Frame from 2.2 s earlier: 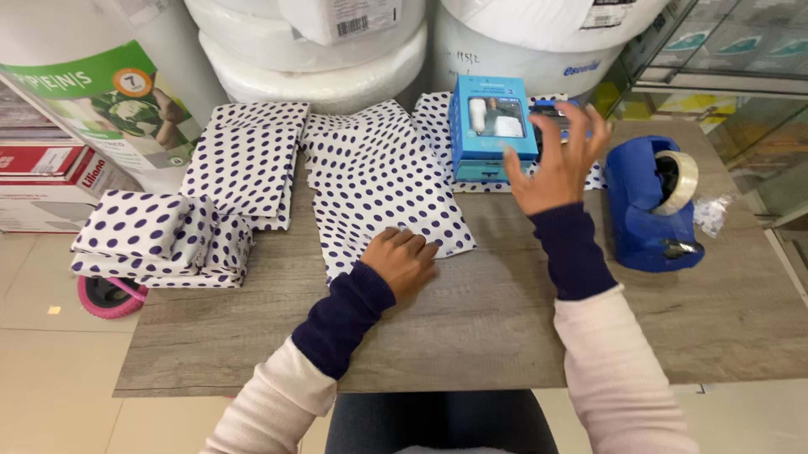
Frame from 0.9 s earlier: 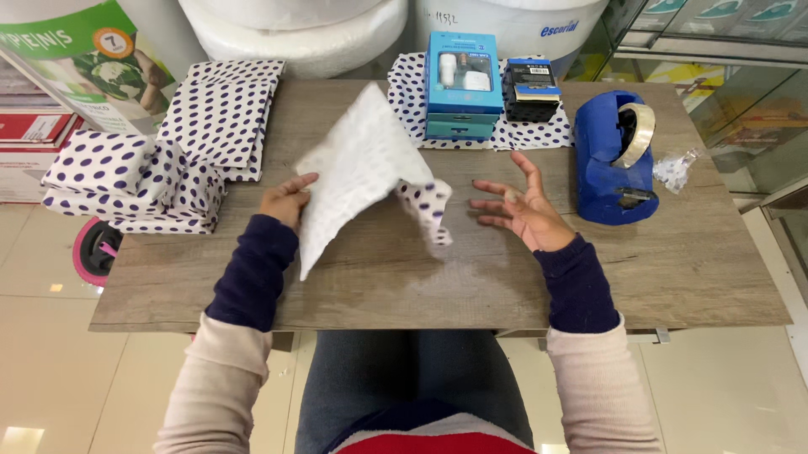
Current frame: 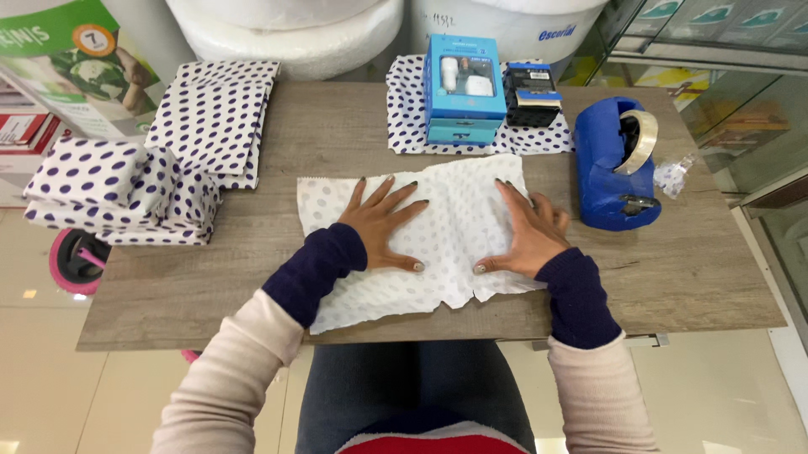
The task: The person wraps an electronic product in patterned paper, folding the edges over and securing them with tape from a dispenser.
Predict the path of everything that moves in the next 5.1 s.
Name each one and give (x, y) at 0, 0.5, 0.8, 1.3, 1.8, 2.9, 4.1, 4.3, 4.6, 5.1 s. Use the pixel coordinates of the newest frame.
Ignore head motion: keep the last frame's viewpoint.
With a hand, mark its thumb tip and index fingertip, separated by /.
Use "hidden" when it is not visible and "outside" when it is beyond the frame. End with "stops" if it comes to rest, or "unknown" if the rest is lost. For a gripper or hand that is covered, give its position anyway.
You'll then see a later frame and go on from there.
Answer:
polka-dot wrapping paper sheet: (436, 240) (423, 206) (362, 201) (379, 208) (379, 208) (365, 299) (406, 225) (390, 217) (391, 227) (400, 210)
light blue charger box with window: (465, 78) (465, 78) (452, 74) (455, 62) (438, 208) (386, 258) (413, 212) (415, 209) (415, 221) (420, 231)
left hand: (419, 275)/(427, 205) (426, 262)/(429, 214) (418, 278)/(430, 206) (416, 225)/(414, 176) (350, 154)/(377, 148) (351, 304)/(319, 229) (343, 169)/(346, 139) (341, 166)/(355, 172) (342, 173)/(349, 184) (396, 237)/(403, 216)
right hand: (472, 272)/(497, 182) (486, 151)/(523, 45) (407, 93)/(466, 28) (441, 109)/(488, 27) (417, 255)/(461, 201) (498, 225)/(537, 171) (434, 252)/(430, 169) (441, 225)/(455, 148) (432, 260)/(436, 167) (436, 238)/(431, 179)

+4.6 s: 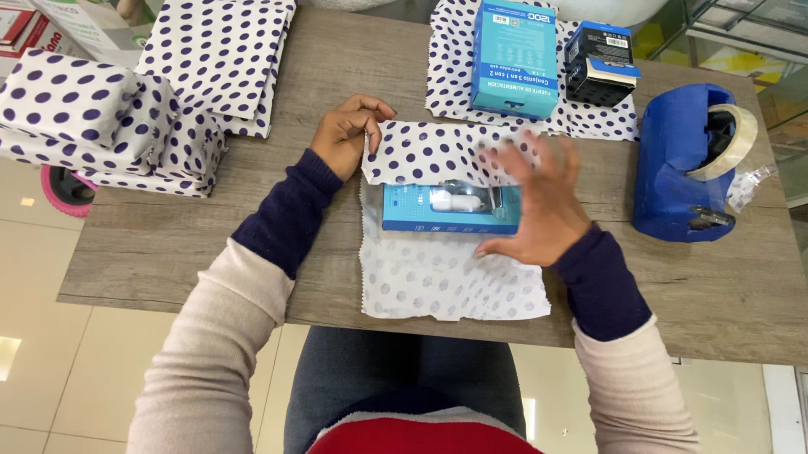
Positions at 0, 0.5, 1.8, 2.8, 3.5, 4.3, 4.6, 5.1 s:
polka-dot wrapping paper sheet: (451, 240) (477, 229) (458, 271) (484, 272) (513, 215) (464, 217) (486, 228) (538, 246)
light blue charger box with window: (449, 204) (455, 216) (460, 229) (401, 253) (416, 247) hidden hidden hidden
left hand: (371, 136)/(379, 151) (429, 224)/(441, 201) (427, 237)/(438, 215) (408, 224)/(434, 254) (445, 308)/(435, 224) (375, 169)/(364, 154) (459, 226)/(458, 160) (455, 223)/(460, 182)
right hand: (467, 256)/(491, 149) (473, 230)/(482, 163) (474, 343)/(475, 340) (536, 220)/(559, 208) (518, 194)/(526, 152) (511, 198)/(525, 145) (507, 201)/(523, 146) (717, 222)/(781, 231)

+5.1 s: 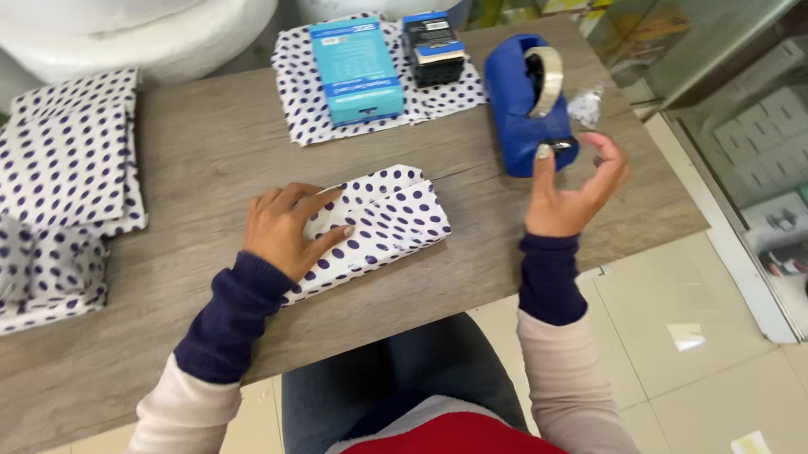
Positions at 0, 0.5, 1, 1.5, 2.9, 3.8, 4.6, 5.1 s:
polka-dot wrapping paper sheet: (364, 231) (369, 236) (364, 236) (354, 237) (354, 228) (350, 229) (359, 215) (344, 201)
left hand: (346, 231)/(338, 194) (357, 223)/(334, 189) (353, 225)/(337, 193) (349, 221)/(342, 187) (342, 224)/(338, 189) (327, 206)/(332, 183) (351, 217)/(342, 222) (486, 186)/(486, 146)
right hand: (543, 146)/(588, 136) (415, 258)/(457, 184) (399, 245)/(438, 183) (386, 258)/(385, 217) (357, 260)/(368, 221) (357, 264)/(363, 220) (490, 182)/(507, 144) (526, 172)/(548, 151)

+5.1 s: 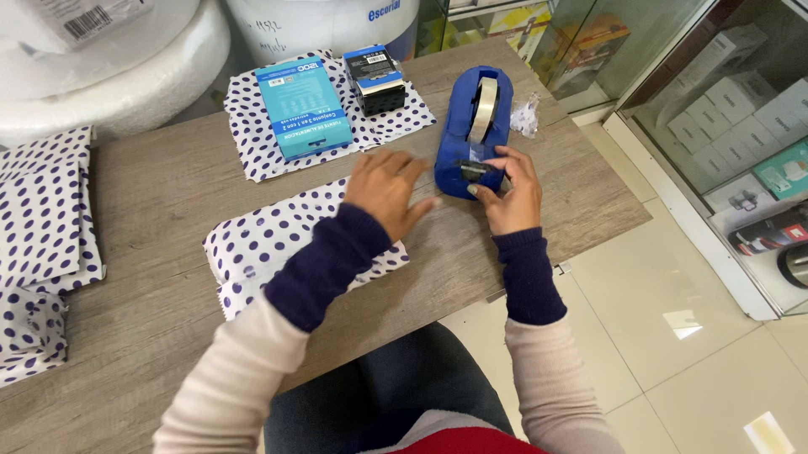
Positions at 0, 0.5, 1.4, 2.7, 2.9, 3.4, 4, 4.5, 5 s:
polka-dot wrapping paper sheet: (297, 240) (297, 240) (297, 240) (297, 240) (297, 240) (297, 240) (297, 240) (308, 254) (318, 240)
blue tape dispenser: (473, 132) (458, 151) stops
strip of clear tape: hidden hidden (474, 219) (462, 242) (458, 247) (443, 252) hidden hidden (316, 157)
left hand: (432, 203)/(426, 166) (457, 208)/(453, 194) (460, 202)/(481, 196) (449, 246)/(450, 239) (452, 244)/(455, 242) (437, 255)/(441, 249) (343, 427)/(304, 337) (258, 311)/(249, 310) (250, 256)/(243, 250)
right hand: (472, 185)/(487, 164) (482, 177)/(481, 181) (476, 205)/(474, 224) (474, 248)/(473, 229) (466, 249)/(469, 231) (459, 253)/(460, 259) (382, 353)/(384, 296) (382, 263)/(380, 216) (351, 200)/(332, 155)

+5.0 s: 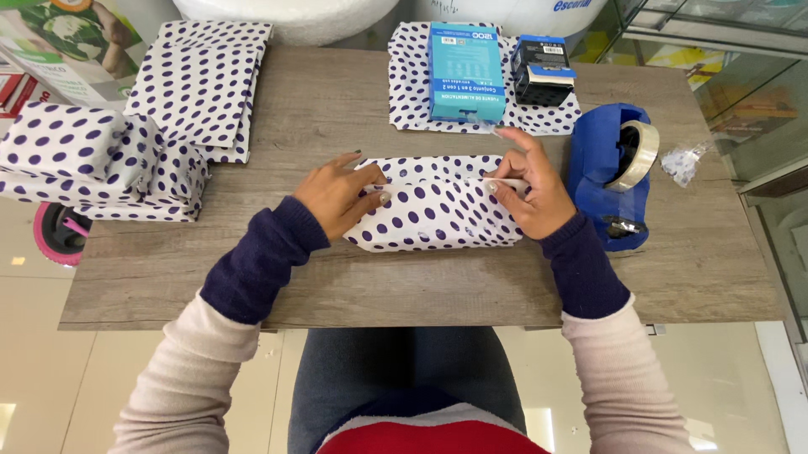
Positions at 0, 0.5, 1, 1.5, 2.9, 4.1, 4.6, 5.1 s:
strip of clear tape: (486, 127) (481, 127) (481, 143) (474, 142) hidden hidden hidden hidden
left hand: (384, 196)/(379, 188) (382, 194)/(375, 184) (376, 192)/(372, 182) (428, 196)/(447, 177) (423, 207)/(430, 199) (570, 245)/(594, 206) (601, 234)/(604, 214) (602, 227)/(628, 226)
right hand: (498, 181)/(504, 130) (496, 180)/(502, 131) (494, 181)/(494, 143) (484, 183)/(487, 142) (465, 180)/(478, 184) (651, 213)/(626, 214) (659, 221)/(649, 234) (618, 235)/(608, 251)

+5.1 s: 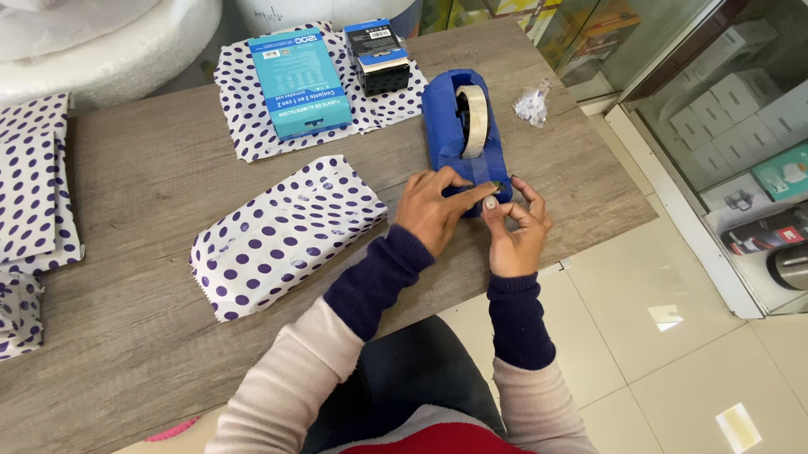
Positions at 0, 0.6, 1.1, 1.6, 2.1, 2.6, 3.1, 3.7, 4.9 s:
polka-dot wrapping paper sheet: (287, 237) (287, 237) (287, 237) (287, 237) (287, 237) (280, 238) (287, 264) (286, 279) (295, 266)
strip of clear tape: (489, 195) (488, 198) (432, 245) (387, 253) (365, 282) (340, 242) (318, 207) (415, 175) hidden
left hand: (469, 199)/(489, 191) (462, 199)/(484, 176) (438, 258)/(430, 243) (380, 272)/(373, 260) (352, 289)/(356, 282) (257, 279)/(236, 265) (271, 305)/(256, 273) (321, 319)/(313, 278) (347, 278)/(324, 254)
right hand: (485, 202)/(485, 217) (485, 201)/(485, 214) (463, 252)/(434, 247) (407, 293)/(428, 265) (367, 290)/(374, 265) (422, 247)/(428, 246) (330, 272)/(347, 206) (406, 228)/(422, 181) (364, 247)/(359, 208)

